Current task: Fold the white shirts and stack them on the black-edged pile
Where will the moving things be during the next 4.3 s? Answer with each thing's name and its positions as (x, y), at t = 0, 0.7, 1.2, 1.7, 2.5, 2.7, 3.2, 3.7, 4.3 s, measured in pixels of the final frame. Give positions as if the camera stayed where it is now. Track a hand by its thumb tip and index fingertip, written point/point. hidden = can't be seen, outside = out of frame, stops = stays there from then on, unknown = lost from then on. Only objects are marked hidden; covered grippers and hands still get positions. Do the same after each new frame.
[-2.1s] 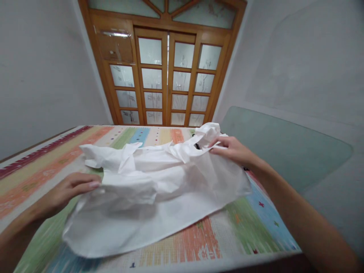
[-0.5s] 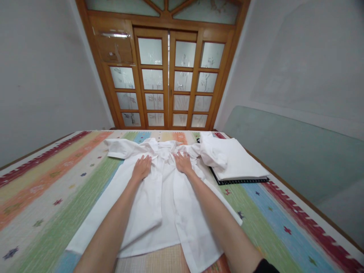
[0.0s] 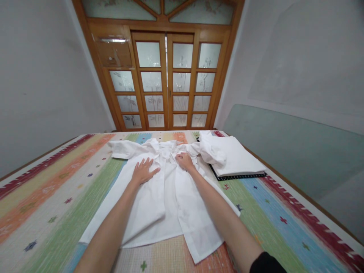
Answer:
left hand: (158, 169)/(153, 160) (163, 181)/(163, 169) (142, 224)/(150, 194) (102, 234)/(111, 226) (144, 238)/(162, 229) (160, 238)/(171, 228) (167, 244)/(168, 250) (173, 258)/(168, 260) (170, 167)/(171, 167)
right hand: (176, 157)/(175, 158) (176, 158)/(174, 158) (183, 178)/(179, 168) (234, 214)/(222, 212) (204, 220)/(194, 214) (204, 220)/(189, 222) (198, 205)/(192, 207) (178, 212)/(175, 198) (181, 217)/(185, 222)

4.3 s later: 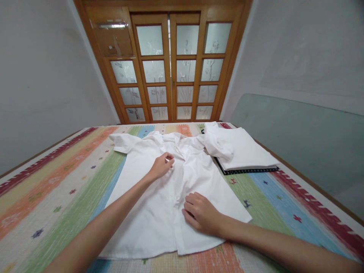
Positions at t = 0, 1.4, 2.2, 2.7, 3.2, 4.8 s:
white button-up shirt: (173, 184) (169, 174) (169, 181) (171, 183) stops
left hand: (173, 160)/(174, 160) (160, 139)/(159, 140) (165, 151)/(164, 150) (168, 157)/(167, 152) (168, 157)/(167, 150) (169, 157)/(168, 153)
right hand: (184, 211)/(187, 216) (190, 208)/(198, 212) (227, 137)/(229, 136) (260, 126)/(264, 123) (272, 122)/(276, 119) (271, 127)/(267, 123)

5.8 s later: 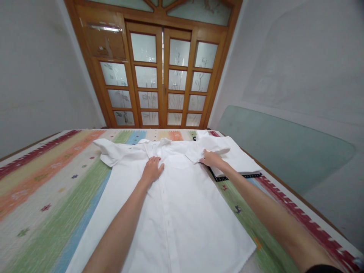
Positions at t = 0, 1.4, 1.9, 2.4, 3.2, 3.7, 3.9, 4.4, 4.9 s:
white button-up shirt: (166, 193) (158, 186) (158, 184) (158, 184) (158, 184) (157, 184) (157, 184) stops
left hand: (162, 164)/(161, 160) (111, 149)/(104, 147) (110, 149)/(108, 151) unknown
right hand: (202, 158)/(203, 151) (150, 158)/(147, 154) (150, 158)/(148, 154) (151, 157)/(149, 154) (151, 157)/(149, 155) (151, 157)/(149, 155) (151, 157)/(149, 155) (152, 157)/(151, 156) (156, 156)/(153, 155)

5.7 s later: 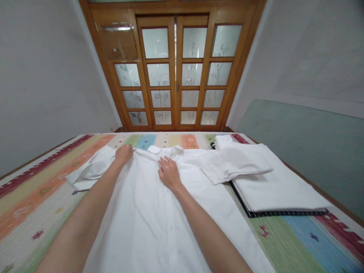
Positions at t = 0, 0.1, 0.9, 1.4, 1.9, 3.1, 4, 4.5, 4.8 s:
white button-up shirt: (168, 199) (168, 199) (168, 199) (169, 197) (170, 197) (172, 208) (173, 206) stops
left hand: (131, 151)/(132, 151) (130, 155)/(132, 153) (148, 149)/(148, 151) (151, 147)/(152, 152) (153, 149)/(151, 147) (139, 171)/(133, 165) (167, 163)/(167, 162) (168, 167)/(169, 169) (169, 168)/(169, 173)
right hand: (161, 169)/(157, 164) (160, 170)/(156, 166) (161, 169)/(158, 166) (162, 168)/(161, 166) (166, 166)/(166, 164) (172, 168)/(170, 169) (172, 167)/(168, 170) (179, 156)/(175, 157) (170, 153)/(173, 152)

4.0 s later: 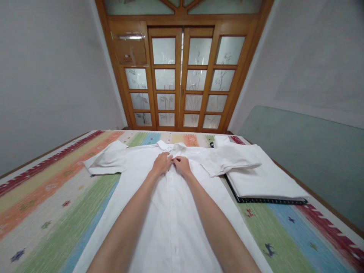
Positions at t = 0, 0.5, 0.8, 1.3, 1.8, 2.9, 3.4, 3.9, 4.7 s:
left hand: (170, 156)/(170, 156) (171, 161)/(171, 162) stops
right hand: (174, 160)/(170, 163) (181, 151)/(178, 152) (173, 149)/(175, 148) (171, 150)/(171, 154) (183, 145)/(180, 145) (181, 143)/(183, 145) (183, 149)/(187, 148) (185, 146)/(187, 146) (185, 151)/(186, 149)

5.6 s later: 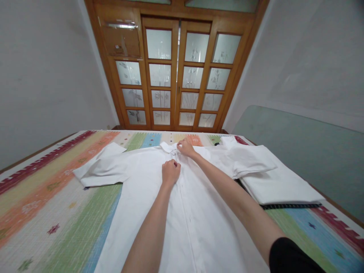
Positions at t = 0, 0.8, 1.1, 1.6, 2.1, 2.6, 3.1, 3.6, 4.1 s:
left hand: (177, 164)/(178, 167) (177, 164)/(178, 167) (177, 164)/(178, 166) (176, 165)/(177, 166) (176, 164)/(176, 165) (171, 159)/(169, 154) (159, 143)/(161, 144) (163, 146)/(164, 144) (163, 143)/(164, 145)
right hand: (179, 145)/(178, 146) (169, 148)/(167, 146) (160, 148)/(158, 148) (160, 145)/(160, 142) (176, 148)/(176, 148) (177, 153)/(177, 154) stops

